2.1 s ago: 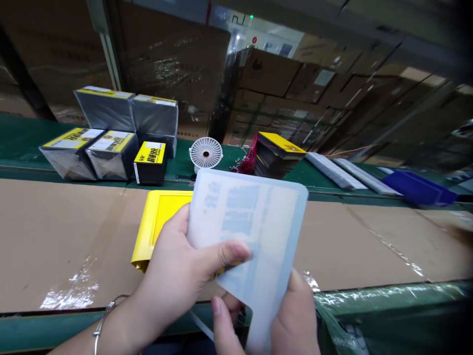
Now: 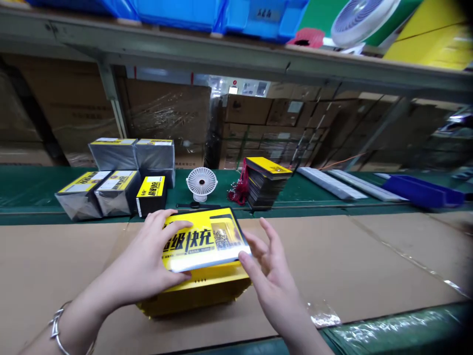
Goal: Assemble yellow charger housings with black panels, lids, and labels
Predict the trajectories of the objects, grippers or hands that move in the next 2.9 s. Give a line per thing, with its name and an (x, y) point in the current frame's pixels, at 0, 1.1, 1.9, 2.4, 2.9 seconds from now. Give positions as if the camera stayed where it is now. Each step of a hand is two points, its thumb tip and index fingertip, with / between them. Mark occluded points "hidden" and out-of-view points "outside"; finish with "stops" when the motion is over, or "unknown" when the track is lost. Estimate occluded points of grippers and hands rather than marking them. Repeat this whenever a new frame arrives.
yellow charger housing: (195, 281) (194, 271) (199, 280) (198, 288) (197, 297)
yellow printed label with clear window: (205, 240) (192, 248) (194, 278) (197, 286) (194, 291)
left hand: (187, 271)/(193, 229) (166, 269)/(169, 230) unknown
right hand: (244, 249)/(254, 220) (241, 274)/(229, 216) (222, 228)/(221, 238) (225, 234)/(220, 241) (225, 238)/(224, 242)

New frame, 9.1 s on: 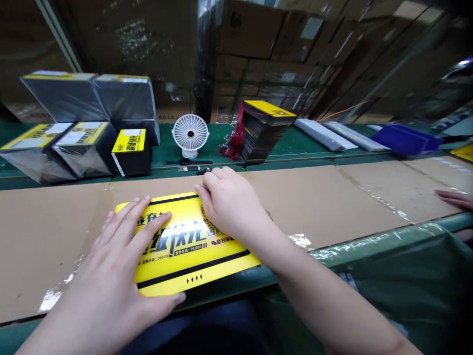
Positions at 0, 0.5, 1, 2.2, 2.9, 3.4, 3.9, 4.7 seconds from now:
yellow charger housing: (186, 247) (183, 246) (182, 244) (186, 248) (192, 246) (182, 244) (177, 243) (182, 238)
left hand: (175, 282)/(168, 218) (172, 278)/(166, 217) (173, 276)/(164, 217) (173, 276)/(164, 215) (170, 276)/(161, 235) (170, 274)/(160, 238) (166, 269)/(156, 241) (163, 274)/(159, 237)
right hand: (200, 184)/(205, 190) (190, 176)/(199, 186) (191, 178)/(200, 188) (193, 170)/(208, 192) (193, 174)/(212, 191) (196, 172)/(213, 189) (198, 172)/(216, 188) (207, 181)/(213, 190)

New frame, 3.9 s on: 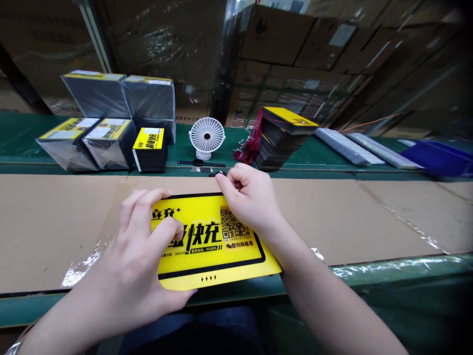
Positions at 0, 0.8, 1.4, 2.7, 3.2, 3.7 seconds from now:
yellow charger housing: (205, 242) (209, 238) (216, 237) (206, 235) (196, 230) (196, 230)
yellow printed label with clear window: (203, 236) (205, 234) (209, 236) (205, 232) (200, 223) (200, 223)
left hand: (184, 265)/(178, 238) (180, 270)/(180, 234) (185, 272)/(179, 236) (174, 270)/(164, 207) (178, 261)/(181, 197) (219, 256)/(215, 195)
right hand: (220, 175)/(236, 193) (228, 185)/(232, 194) (252, 219)/(244, 191) (242, 217)/(236, 193) (222, 246)/(223, 198) (216, 244)/(217, 194)

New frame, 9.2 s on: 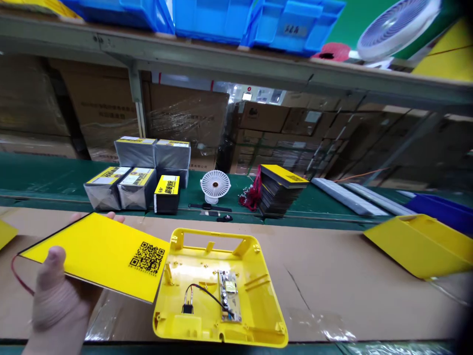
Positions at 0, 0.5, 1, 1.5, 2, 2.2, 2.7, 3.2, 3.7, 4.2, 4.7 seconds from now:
yellow charger housing: (220, 288) (220, 288) (220, 288) (228, 298) (230, 302) (229, 294) (228, 295) (231, 296) (212, 260) (214, 256) (213, 257)
yellow and black QR panel with red wire: (100, 254) (222, 261) (212, 223) (210, 233) (206, 245) (207, 244) (215, 245) stops
left hand: (66, 241)/(87, 222) (163, 236)/(175, 230) unknown

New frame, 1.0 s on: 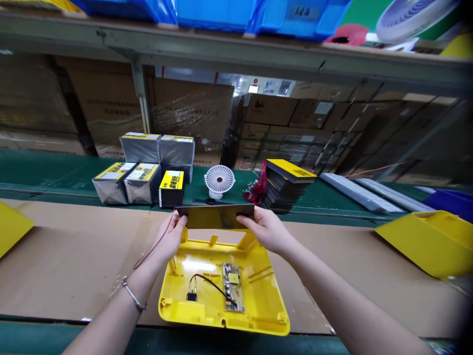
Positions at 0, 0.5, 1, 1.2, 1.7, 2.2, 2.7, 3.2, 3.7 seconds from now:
yellow charger housing: (223, 284) (229, 286) (232, 290) (231, 282) (230, 284) (233, 285) (214, 251) stops
yellow and black QR panel with red wire: (215, 216) (213, 226) (209, 237) (210, 237) (218, 237) stops
right hand: (238, 217)/(234, 217) (233, 226)/(222, 203) (217, 230)/(224, 231) (208, 233)/(213, 230) (197, 255)/(192, 258) (246, 231)/(243, 230) (253, 266)/(251, 266) (228, 225)/(229, 214) (231, 217)/(230, 216)

